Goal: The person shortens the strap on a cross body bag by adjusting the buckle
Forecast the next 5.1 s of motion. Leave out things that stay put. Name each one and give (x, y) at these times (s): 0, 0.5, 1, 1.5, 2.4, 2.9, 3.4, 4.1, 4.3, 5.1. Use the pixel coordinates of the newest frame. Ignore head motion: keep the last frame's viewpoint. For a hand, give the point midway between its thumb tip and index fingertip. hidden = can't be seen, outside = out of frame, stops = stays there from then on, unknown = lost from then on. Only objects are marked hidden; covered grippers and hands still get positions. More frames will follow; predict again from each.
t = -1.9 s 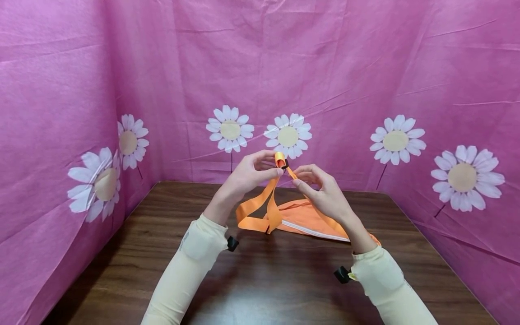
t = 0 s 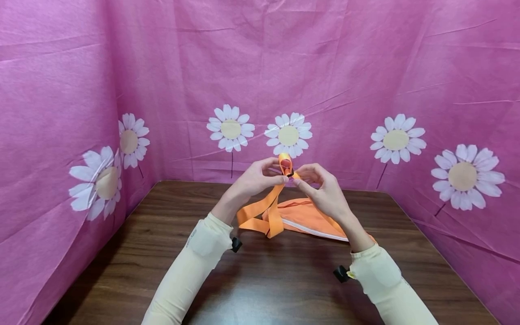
left hand: (294, 172) (295, 174) (296, 176) (297, 179) (295, 189) (289, 196) (290, 196) (299, 176) (299, 179) (296, 179)
right hand: (301, 178) (300, 177) (300, 177) (303, 176) (317, 166) (325, 160) (326, 162) (306, 175) stops

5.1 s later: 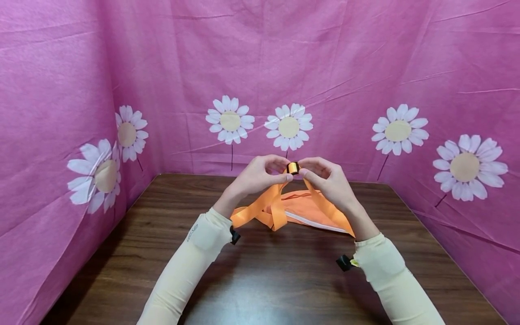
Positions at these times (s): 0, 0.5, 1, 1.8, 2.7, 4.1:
orange cross body bag with strap: (303, 207) (303, 207) (304, 206) (309, 205) (321, 208) (266, 195)
left hand: (297, 172) (297, 169) (300, 170) (302, 167) (287, 209) (228, 190)
right hand: (306, 168) (309, 168) (310, 165) (310, 155) (365, 136) (361, 151)

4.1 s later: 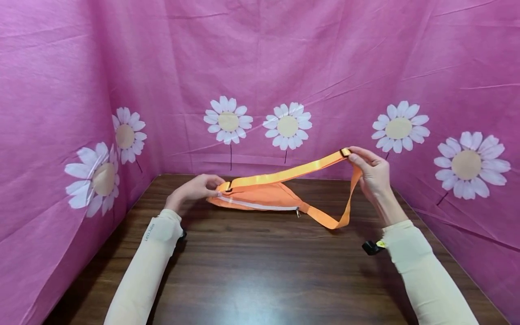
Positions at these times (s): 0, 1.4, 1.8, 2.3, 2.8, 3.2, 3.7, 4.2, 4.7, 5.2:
orange cross body bag with strap: (264, 196) (264, 207) stops
left hand: (227, 191) (303, 178) stops
right hand: (360, 151) (310, 172) (312, 173) (312, 178) (311, 179) (310, 178) (310, 179) (309, 183) (308, 181) (311, 180)

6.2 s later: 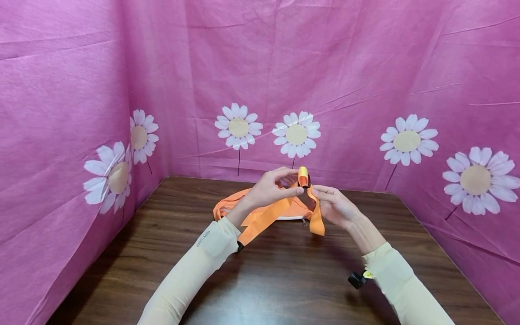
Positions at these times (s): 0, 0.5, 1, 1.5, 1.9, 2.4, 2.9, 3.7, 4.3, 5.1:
left hand: (308, 183) (310, 186) (307, 181) (308, 183) (310, 186) (311, 190) (309, 189) (309, 191) (307, 191) (300, 193)
right hand: (316, 192) (316, 190) (313, 196) (316, 192) (317, 190) (320, 186) (315, 187) (321, 183) (326, 180) (337, 173)

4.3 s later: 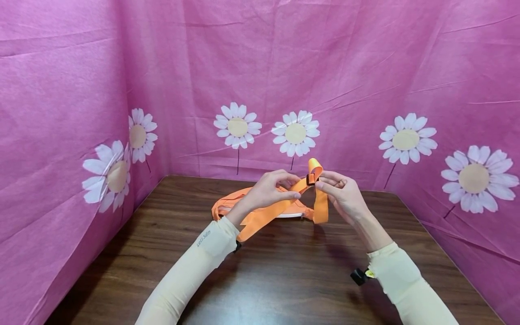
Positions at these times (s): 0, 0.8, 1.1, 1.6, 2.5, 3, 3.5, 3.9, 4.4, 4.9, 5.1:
orange cross body bag with strap: (271, 209) (268, 208) (268, 208) (266, 210) (270, 200) (261, 199) (259, 201) (261, 204) (266, 215) stops
left hand: (306, 190) (299, 192) (296, 192) (288, 198) (232, 210) (224, 198) (227, 200) (269, 184) (316, 183) (315, 187) (314, 187)
right hand: (324, 179) (336, 171) (340, 170) (346, 166) (391, 152) (389, 154) (359, 163) (342, 171) (326, 181) stops

